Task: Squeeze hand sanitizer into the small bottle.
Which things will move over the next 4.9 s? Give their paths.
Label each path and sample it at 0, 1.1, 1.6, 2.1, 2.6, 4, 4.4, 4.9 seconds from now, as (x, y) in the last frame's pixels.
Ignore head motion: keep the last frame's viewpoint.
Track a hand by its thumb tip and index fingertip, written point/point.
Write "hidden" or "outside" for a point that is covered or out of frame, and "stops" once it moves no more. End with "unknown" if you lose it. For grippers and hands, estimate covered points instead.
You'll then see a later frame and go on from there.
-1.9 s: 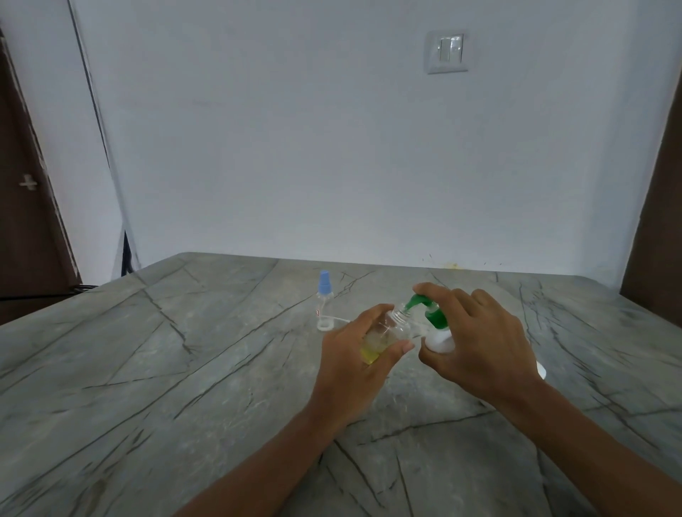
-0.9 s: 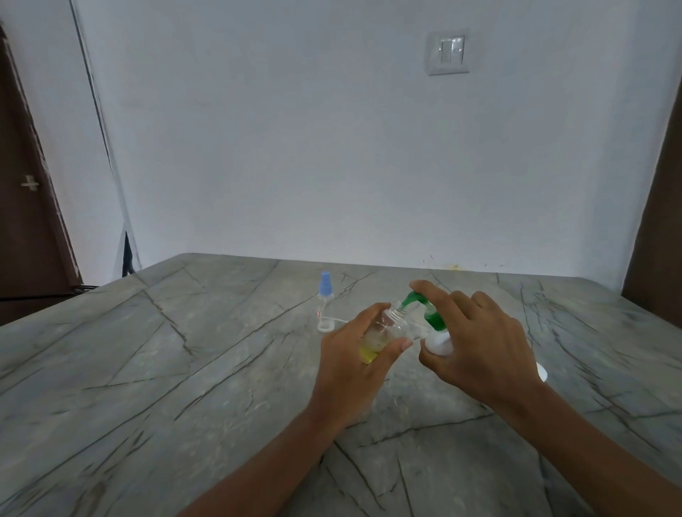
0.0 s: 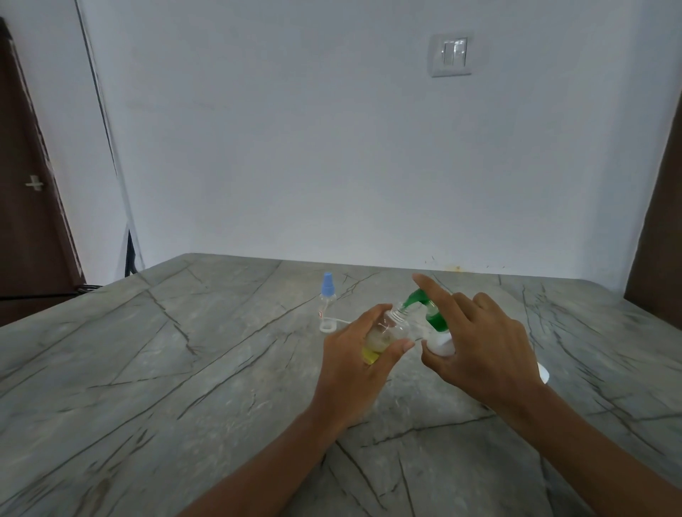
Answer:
right hand: (417, 353)/(424, 278) (421, 353)/(420, 288) (417, 354)/(415, 281) (420, 353)/(421, 295) (417, 353)/(419, 285) stops

